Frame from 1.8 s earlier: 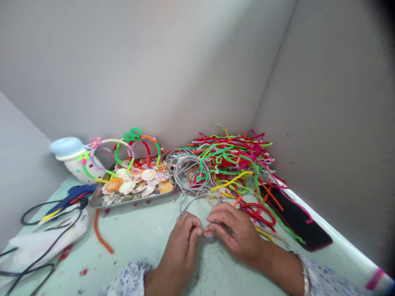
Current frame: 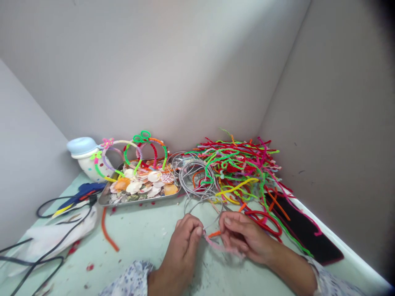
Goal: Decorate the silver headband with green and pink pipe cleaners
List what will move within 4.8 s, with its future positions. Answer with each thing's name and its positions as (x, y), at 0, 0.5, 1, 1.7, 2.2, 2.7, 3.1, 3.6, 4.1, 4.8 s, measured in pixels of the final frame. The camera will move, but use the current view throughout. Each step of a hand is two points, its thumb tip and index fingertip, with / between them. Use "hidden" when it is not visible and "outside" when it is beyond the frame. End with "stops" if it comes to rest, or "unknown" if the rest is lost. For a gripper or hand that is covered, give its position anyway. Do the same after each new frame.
light pink pipe cleaner: (222, 249) (224, 255) (223, 252) (222, 238) (221, 222) (222, 222) (217, 211) (216, 211) (214, 209) (214, 208)
left hand: (200, 227)/(204, 237) (205, 235)/(207, 240) (204, 233)/(206, 236) (204, 232)/(205, 237) (207, 236)/(203, 241) (208, 235)/(204, 240) (205, 233)/(204, 240) (206, 231)/(202, 239) (202, 235)/(202, 235) (201, 231)/(209, 230)

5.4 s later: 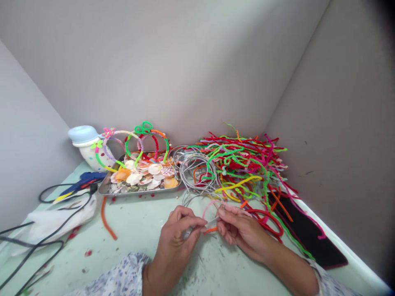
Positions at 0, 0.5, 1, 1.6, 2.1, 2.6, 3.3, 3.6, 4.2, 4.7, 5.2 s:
light pink pipe cleaner: (214, 202) (214, 202) (214, 202) (214, 203) (215, 206) (215, 206) (215, 217) (215, 212) (215, 223) stops
left hand: (200, 227)/(207, 225) (199, 226)/(207, 224) (201, 226)/(206, 223) (202, 226)/(206, 222) (202, 227)/(207, 224) (202, 227)/(205, 221) (204, 229)/(206, 228) (204, 228)/(204, 228) (207, 229)/(206, 236) (207, 230)/(206, 235) (202, 227)/(204, 238)

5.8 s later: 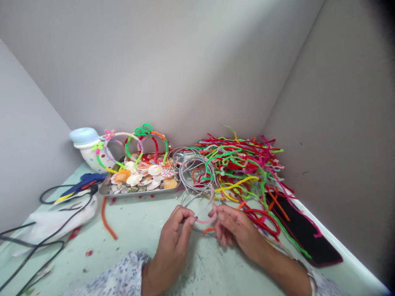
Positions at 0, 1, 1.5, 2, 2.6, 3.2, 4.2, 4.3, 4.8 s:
silver wire headband: (204, 229) (203, 221) (205, 225) stops
light pink pipe cleaner: (212, 215) (223, 237) (225, 249) (226, 247) (225, 239) (215, 219) (210, 206) stops
left hand: (192, 217)/(195, 223) (196, 220)/(201, 228) (200, 226)/(204, 237) (201, 232)/(205, 231) (201, 229)/(202, 229) (202, 228)/(203, 230) (203, 228)/(200, 235) stops
right hand: (217, 212)/(211, 220) (215, 231)/(206, 219) (216, 223)/(210, 218) (216, 222)/(209, 221) (214, 224)/(210, 223) (215, 224)/(210, 224) (213, 227)/(209, 228) stops

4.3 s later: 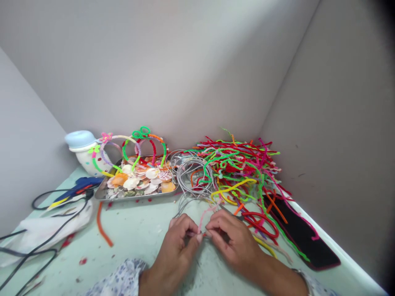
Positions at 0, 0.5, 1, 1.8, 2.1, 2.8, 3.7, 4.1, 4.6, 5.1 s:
left hand: (201, 233)/(199, 239) (202, 233)/(199, 239) (200, 233)/(199, 239) (199, 231)/(198, 237) (198, 231)/(198, 237) (198, 230)/(198, 236) (198, 234)/(206, 235) (199, 233)/(205, 231) stops

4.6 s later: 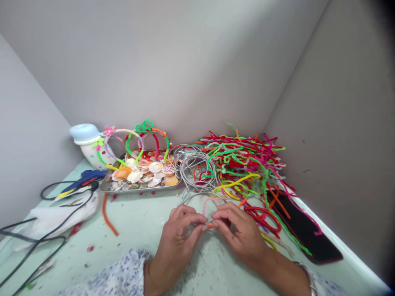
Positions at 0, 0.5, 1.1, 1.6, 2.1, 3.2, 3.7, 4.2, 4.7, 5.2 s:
light pink pipe cleaner: (209, 198) (209, 200) (209, 199) (209, 199) (209, 199) (214, 202) (214, 212) (213, 220) (211, 227) (210, 227)
left hand: (203, 225)/(207, 222) (203, 224)/(208, 221) (204, 224)/(204, 223) (203, 224)/(205, 222) (204, 224)/(204, 220) (205, 226)/(207, 226) (203, 225)/(204, 226) (206, 227)/(206, 228) (205, 225)/(205, 231) (205, 226)/(205, 226)

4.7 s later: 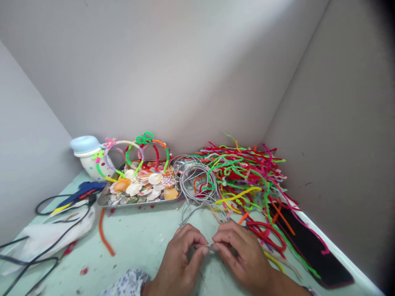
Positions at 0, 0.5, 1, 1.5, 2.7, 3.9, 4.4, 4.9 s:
light pink pipe cleaner: (212, 247) (212, 247) (212, 251) (211, 248) (215, 242) (223, 260) stops
left hand: (207, 246)/(207, 252) (206, 246)/(206, 246) (206, 246)/(208, 256) (205, 243)/(208, 253) (197, 233)/(201, 241) (203, 241)/(206, 253) (203, 245)/(208, 253) (205, 245)/(206, 246)
right hand: (219, 243)/(215, 243) (219, 242)/(215, 242) (219, 243)/(214, 243) (218, 243)/(216, 241) (213, 252)/(206, 241) (221, 243)/(213, 239) (220, 241)/(213, 239) (221, 243)/(213, 243)

